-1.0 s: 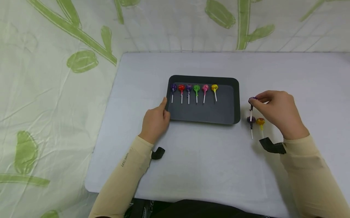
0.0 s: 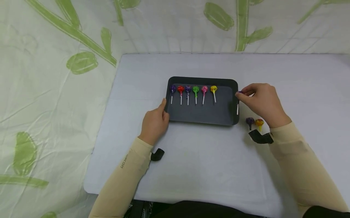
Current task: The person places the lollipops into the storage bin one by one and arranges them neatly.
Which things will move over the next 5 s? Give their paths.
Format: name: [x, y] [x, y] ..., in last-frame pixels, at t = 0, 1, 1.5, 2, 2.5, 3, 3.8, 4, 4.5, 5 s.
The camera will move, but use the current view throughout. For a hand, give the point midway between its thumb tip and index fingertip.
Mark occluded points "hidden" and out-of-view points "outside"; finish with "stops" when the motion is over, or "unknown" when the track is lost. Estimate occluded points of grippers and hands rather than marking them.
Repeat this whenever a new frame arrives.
purple lollipop: [238, 100] [230, 97] [226, 95] [224, 94] stops
right hand: [237, 95] [229, 92] [226, 90] [223, 89] [223, 88] [223, 89] [227, 87] [230, 88] [237, 93] [240, 98]

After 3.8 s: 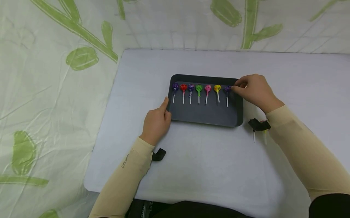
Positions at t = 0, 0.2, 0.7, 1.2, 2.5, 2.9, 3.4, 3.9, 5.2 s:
yellow-orange lollipop: [264, 125] [264, 125] [264, 125] [264, 125] [264, 125] [264, 125] [264, 129] [264, 128] [244, 110]
right hand: [231, 87] [235, 88] [242, 93] [245, 99] [261, 115] [261, 120] [260, 122] [262, 122] [243, 104]

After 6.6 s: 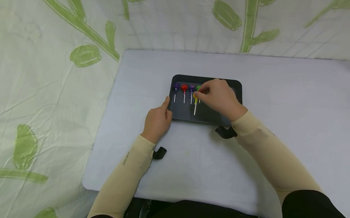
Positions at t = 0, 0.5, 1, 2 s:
yellow-orange lollipop: [196, 100] [186, 101] [182, 102] [179, 104]
right hand: [194, 95] [183, 97] [179, 97] [177, 101]

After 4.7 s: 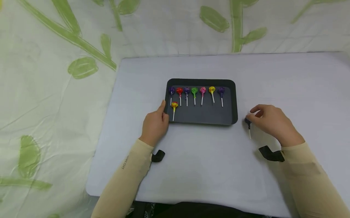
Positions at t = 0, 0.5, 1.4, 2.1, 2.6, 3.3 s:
dark purple lollipop: [248, 124] [248, 125] [248, 123] [241, 114] [228, 111] [206, 107]
right hand: [246, 114] [244, 118] [245, 117] [240, 108] [228, 105] [206, 103]

